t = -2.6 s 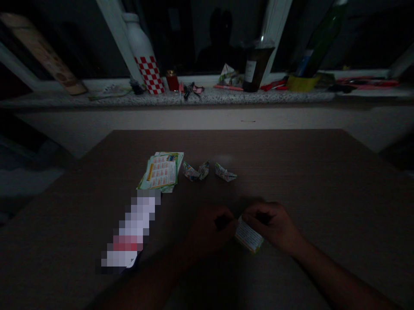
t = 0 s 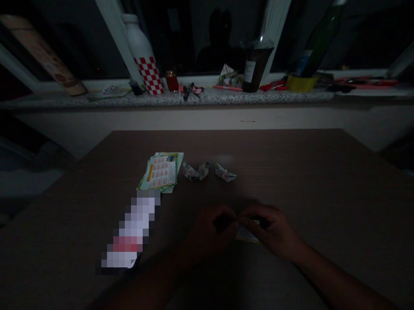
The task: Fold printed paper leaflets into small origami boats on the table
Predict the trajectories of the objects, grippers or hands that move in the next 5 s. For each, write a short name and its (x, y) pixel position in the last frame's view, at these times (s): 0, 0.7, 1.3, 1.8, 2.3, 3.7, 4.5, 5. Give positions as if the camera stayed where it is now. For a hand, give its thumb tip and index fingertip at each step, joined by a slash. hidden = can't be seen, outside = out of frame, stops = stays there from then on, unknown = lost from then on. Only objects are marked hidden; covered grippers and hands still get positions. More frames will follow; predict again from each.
folded printed paper leaflet: (246, 232) (243, 229) (244, 224) (246, 235) (241, 227) (243, 216) (247, 214) (249, 214)
left hand: (237, 224)/(234, 225) (234, 227)/(234, 228) (242, 223)/(237, 228) (242, 226)/(241, 234) (235, 215)/(234, 225) (233, 216)/(229, 194) (247, 237)/(241, 203) (245, 233)/(242, 203)
right hand: (241, 218)/(238, 224) (244, 221)/(242, 225) (242, 216)/(241, 223) (247, 225)/(249, 231) (255, 222)/(255, 225) (252, 206)/(254, 219) (244, 227)/(243, 194) (245, 224)/(242, 193)

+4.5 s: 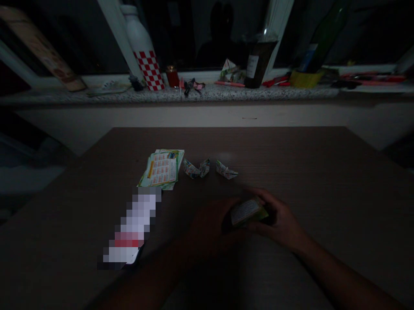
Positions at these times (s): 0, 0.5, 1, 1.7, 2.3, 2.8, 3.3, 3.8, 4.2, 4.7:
folded printed paper leaflet: (248, 212) (251, 212) (247, 209) (245, 216) (240, 222) (243, 217) stops
left hand: (248, 234)/(242, 201) (246, 231)/(243, 201) (230, 211)/(233, 184) (221, 216)/(238, 213) (222, 231)/(237, 229) (233, 230)/(235, 227) (232, 217)/(228, 221) (232, 216)/(230, 219) (232, 215)/(228, 218) (232, 216)/(228, 217)
right hand: (245, 224)/(244, 192) (246, 221)/(243, 190) (253, 210)/(247, 189) (255, 215)/(241, 204) (251, 222)/(240, 214) (247, 229)/(238, 215) (247, 220)/(238, 215) (247, 227)/(238, 214) (249, 230)/(237, 212) (249, 229)/(234, 215)

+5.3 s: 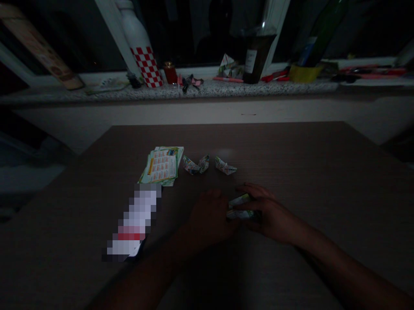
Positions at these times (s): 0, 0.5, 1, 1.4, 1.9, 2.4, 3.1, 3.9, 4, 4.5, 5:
folded printed paper leaflet: (240, 208) (238, 210) (239, 211) (236, 201) (239, 200) (236, 205) (233, 196) (234, 189) (236, 191) stops
left hand: (240, 220)/(227, 211) (230, 218)/(220, 211) (222, 215)/(224, 210) (233, 212)/(234, 211) (237, 210)/(237, 211) (234, 208)/(234, 209) (222, 201)/(223, 185) (223, 203)/(225, 202) (221, 201)/(222, 200) (226, 198)/(230, 195) (225, 196)/(225, 194)
right hand: (245, 223)/(231, 211) (245, 223)/(232, 210) (250, 229)/(233, 210) (247, 214)/(238, 212) (246, 212)/(240, 211) (239, 213)/(240, 217) (247, 205)/(247, 207) (251, 188)/(252, 191) (257, 186)/(257, 188) (238, 195)/(234, 192) (239, 192)/(240, 189)

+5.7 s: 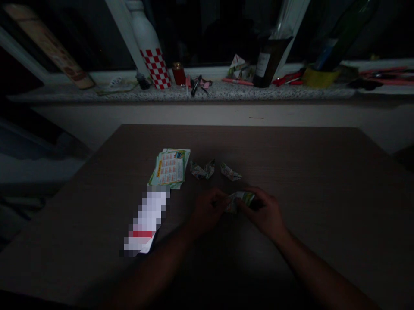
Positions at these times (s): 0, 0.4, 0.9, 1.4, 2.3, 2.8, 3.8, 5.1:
folded printed paper leaflet: (240, 201) (245, 201) (237, 200) (243, 195) (236, 214) (240, 205) (236, 207) (238, 203)
left hand: (230, 199)/(227, 201) (234, 203)/(234, 205) (230, 198)/(230, 202) (232, 198)/(233, 198) (231, 201)/(236, 189) (236, 225)/(242, 217) (228, 219)/(236, 216) (230, 204)/(229, 206)
right hand: (240, 201)/(242, 191) (240, 201)/(242, 194) (243, 200)/(249, 176) (243, 197)/(251, 174) (243, 203)/(240, 204) (246, 199)/(242, 200) (244, 209)/(239, 204) (241, 214)/(237, 203)

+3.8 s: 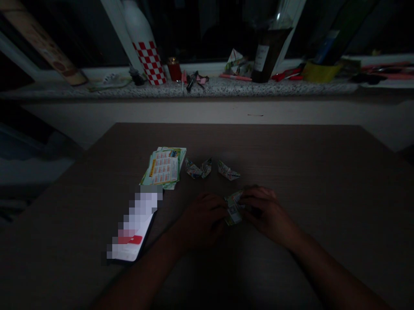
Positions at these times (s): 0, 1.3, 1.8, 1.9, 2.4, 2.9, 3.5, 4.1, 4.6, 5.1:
folded printed paper leaflet: (234, 208) (236, 204) (236, 204) (235, 204) (236, 205) (233, 203) (232, 204) (234, 199) (235, 210) hidden
left hand: (224, 222)/(233, 219) (227, 206)/(226, 208) (228, 205)/(225, 206) (228, 205)/(226, 206) (228, 205)/(226, 205) (235, 212)/(226, 205) (224, 209)/(215, 207) (230, 215)/(230, 208) (233, 215)/(233, 214) (236, 217)/(235, 219)
right hand: (242, 211)/(237, 205) (239, 216)/(235, 204) (241, 214)/(235, 205) (241, 215)/(235, 204) (242, 215)/(235, 203) (243, 215)/(232, 203) (242, 216)/(232, 204) (240, 214)/(234, 211) (243, 215)/(237, 213) (242, 222)/(238, 221)

